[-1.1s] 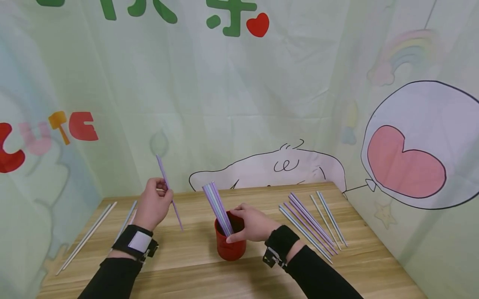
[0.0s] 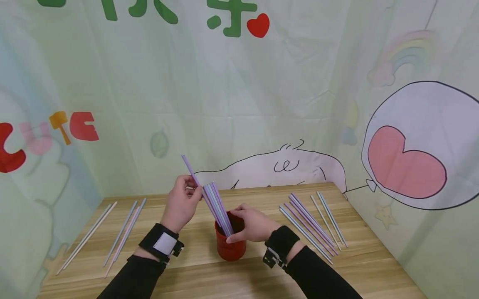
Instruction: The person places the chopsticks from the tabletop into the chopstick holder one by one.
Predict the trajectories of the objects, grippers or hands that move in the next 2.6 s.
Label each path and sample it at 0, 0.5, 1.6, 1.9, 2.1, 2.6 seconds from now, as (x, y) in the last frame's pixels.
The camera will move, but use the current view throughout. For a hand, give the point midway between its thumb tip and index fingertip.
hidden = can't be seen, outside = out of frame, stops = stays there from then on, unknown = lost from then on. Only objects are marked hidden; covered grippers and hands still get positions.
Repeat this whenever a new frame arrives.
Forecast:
purple chopstick: (201, 190) (207, 200) (216, 216) hidden hidden hidden
left hand: (191, 183) (196, 192) (203, 207) (197, 208) (185, 209) (143, 217)

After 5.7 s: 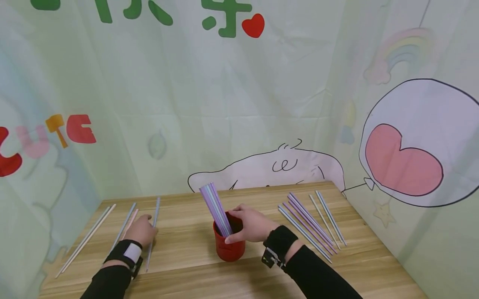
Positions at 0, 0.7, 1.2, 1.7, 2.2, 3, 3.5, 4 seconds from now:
blue chopstick: (153, 233) (165, 192) (179, 182) (194, 188) (201, 198) (209, 212) (212, 218) (212, 218)
left hand: (145, 221) (159, 190) (173, 179) (186, 185) (193, 196) (199, 209) (197, 212) (159, 216)

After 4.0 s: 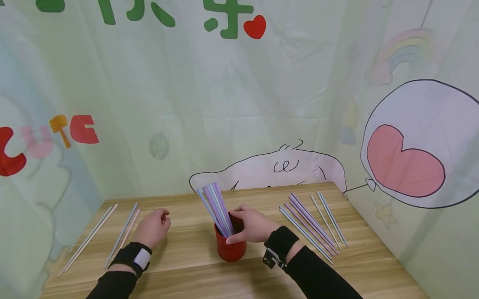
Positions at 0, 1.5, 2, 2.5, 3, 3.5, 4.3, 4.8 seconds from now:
pink chopstick: (124, 240) (141, 223) (150, 228) (158, 233) (163, 230) (172, 202) (188, 188) (198, 197)
left hand: (161, 216) (133, 229) (142, 233) (153, 225) (156, 206) (157, 184) (172, 176) (183, 183)

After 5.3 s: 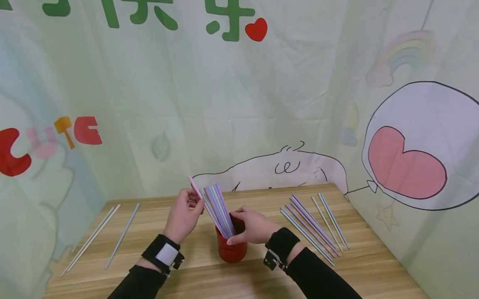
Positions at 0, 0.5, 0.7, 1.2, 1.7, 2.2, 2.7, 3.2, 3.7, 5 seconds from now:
pink chopstick: (207, 208) (211, 215) (212, 217) stops
blue chopstick: (123, 236) (123, 236) (123, 236) (123, 236) (123, 236) (123, 236) (128, 220) (132, 222) hidden (164, 204)
left hand: (194, 196) (198, 204) (199, 206) (194, 209) (163, 211) (134, 216) (127, 224) (128, 227) unknown

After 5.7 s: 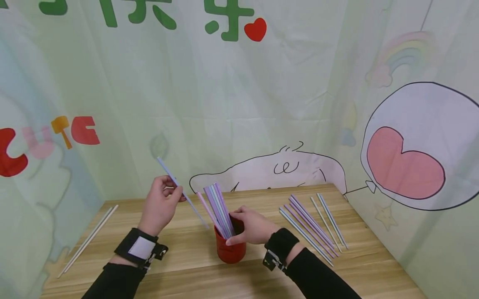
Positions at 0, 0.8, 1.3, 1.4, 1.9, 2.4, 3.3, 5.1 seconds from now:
blue chopstick: (183, 194) (196, 198) (205, 208) (206, 210) (210, 215) (214, 220) stops
white chopstick: (91, 239) (91, 239) (91, 239) (91, 239) (91, 239) (91, 239) (91, 239) (108, 232)
left hand: (170, 182) (184, 187) (192, 198) (193, 200) (195, 206) (189, 207) (119, 218) (107, 232)

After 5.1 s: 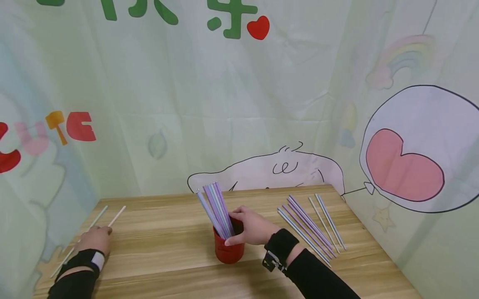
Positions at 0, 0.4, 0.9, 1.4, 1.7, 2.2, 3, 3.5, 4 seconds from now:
white chopstick: (105, 232) (113, 235) (123, 229) (144, 208) (160, 197) (179, 190) (198, 200) (207, 208) (211, 215)
left hand: (102, 231) (108, 235) (114, 221) (135, 200) (150, 190) (165, 181) (184, 189) (192, 199) (196, 206)

